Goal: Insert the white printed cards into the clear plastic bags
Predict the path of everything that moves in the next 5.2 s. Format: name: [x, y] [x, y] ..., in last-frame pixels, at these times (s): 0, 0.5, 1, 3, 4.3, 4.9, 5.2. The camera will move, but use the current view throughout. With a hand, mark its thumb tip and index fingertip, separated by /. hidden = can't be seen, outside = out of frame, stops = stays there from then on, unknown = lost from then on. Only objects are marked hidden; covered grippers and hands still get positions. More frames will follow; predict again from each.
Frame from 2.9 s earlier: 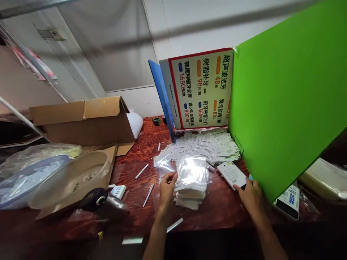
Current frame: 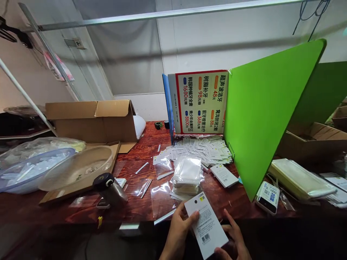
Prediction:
white printed card: [206, 225] [200, 213] [223, 152] hidden hidden hidden hidden
clear plastic bag: [202, 222] [200, 214] [223, 154] hidden hidden hidden hidden
white printed card: [224, 175] [224, 175] [224, 175] [195, 202] [201, 193] hidden hidden
clear plastic bag: [188, 170] [188, 170] [188, 170] hidden [200, 196] hidden hidden
left hand: [199, 212]/[197, 205] [204, 228]/[203, 217] unknown

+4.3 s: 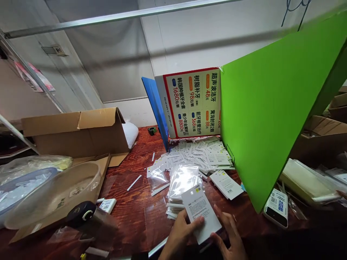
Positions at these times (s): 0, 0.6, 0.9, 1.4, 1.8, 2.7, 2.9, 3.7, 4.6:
white printed card: [227, 184] [227, 184] [227, 184] [227, 184] [227, 184] [228, 185] [230, 187] outside [202, 230]
clear plastic bag: [184, 181] [184, 181] [184, 181] [184, 181] [182, 182] [180, 197] [187, 217] [187, 234] [200, 231]
left hand: [203, 218]/[203, 210] [182, 188]/[182, 193] [179, 186]/[174, 183] unknown
right hand: [214, 229]/[213, 209] [224, 176]/[229, 173] [232, 192]/[238, 190] [234, 191]/[241, 187] [234, 192]/[243, 190] [232, 189]/[238, 184] [235, 190]/[239, 188] [236, 256]/[232, 254] [217, 251]/[219, 232]

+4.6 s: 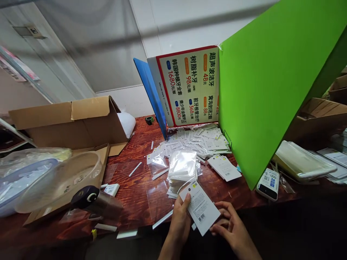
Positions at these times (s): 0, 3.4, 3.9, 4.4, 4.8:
white printed card: hidden hidden [217, 166] [217, 166] [228, 166]
right hand: [212, 221]/[214, 207] [230, 149]/[227, 150] [221, 145]/[224, 147] [228, 168]/[236, 169] [232, 171]/[237, 173]

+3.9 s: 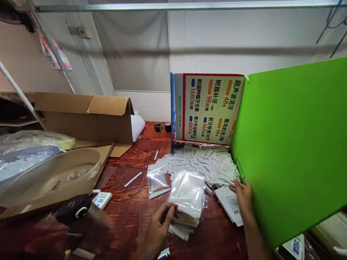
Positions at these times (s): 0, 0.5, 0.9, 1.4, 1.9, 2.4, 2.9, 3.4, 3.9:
white printed card: [230, 204] [230, 204] [248, 210] outside outside outside [197, 237] [191, 223] [189, 208]
clear plastic bag: [187, 190] [187, 190] [190, 193] [181, 214] outside [189, 252] [193, 231] [188, 221] [187, 209]
white printed card: hidden hidden hidden hidden hidden hidden hidden [199, 239] [202, 250]
left hand: [177, 208]/[179, 209] [174, 189]/[172, 187] [179, 198]/[173, 193] [176, 234]/[175, 226] [184, 246]/[188, 241] [181, 226]/[186, 230] [181, 214]/[187, 221] [192, 226]/[195, 231] [185, 220]/[184, 215]
right hand: [236, 178]/[238, 180] [242, 209]/[249, 212] [249, 216]/[252, 218] outside outside [210, 251]/[209, 259] [211, 236]/[209, 243] [207, 242]/[208, 251] [213, 247]/outside

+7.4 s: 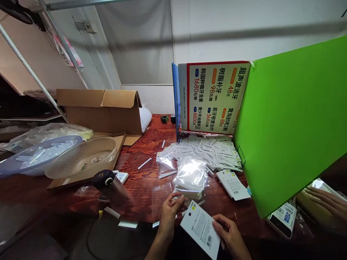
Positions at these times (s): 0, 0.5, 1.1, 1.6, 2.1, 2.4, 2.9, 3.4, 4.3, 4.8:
white printed card: [201, 229] [202, 213] [202, 202] hidden hidden hidden hidden hidden hidden hidden
clear plastic bag: [190, 201] [194, 203] [202, 206] hidden hidden hidden hidden hidden hidden hidden
white printed card: [233, 184] [233, 184] [233, 184] [233, 184] [233, 184] [238, 186] [196, 207] [201, 197] [201, 196] hidden
clear plastic bag: hidden hidden hidden [191, 174] [191, 174] [189, 173] [185, 175] [192, 190] [201, 201] hidden
left hand: [185, 195]/[181, 196] [190, 200]/[188, 200] [205, 222]/[207, 216] [189, 196]/[192, 204] [185, 173]/[179, 168] [180, 168]/[176, 165] [175, 169]/[170, 167] [186, 180]/[181, 176] [203, 210]/[201, 201] [178, 186]/[177, 189]
right hand: [212, 221]/[208, 225] [212, 214]/[210, 217] [210, 222]/[210, 205] [233, 173]/[234, 164] [239, 192]/[243, 191] [244, 193]/[247, 196] [211, 200]/[209, 200] [216, 196]/[215, 197] [212, 207]/[207, 199] [235, 187]/[235, 186]

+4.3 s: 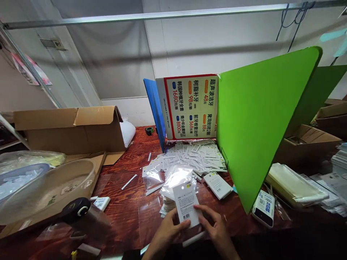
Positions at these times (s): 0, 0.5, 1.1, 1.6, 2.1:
white printed card: [218, 185] [218, 185] [218, 185] [210, 197] [200, 215]
left hand: [190, 219]/[189, 210] [165, 199]/[165, 202] [163, 185]/[161, 184] [163, 185]/[159, 184] unknown
right hand: [199, 214]/[194, 206] [221, 188]/[222, 187] [222, 191]/[227, 186] unknown

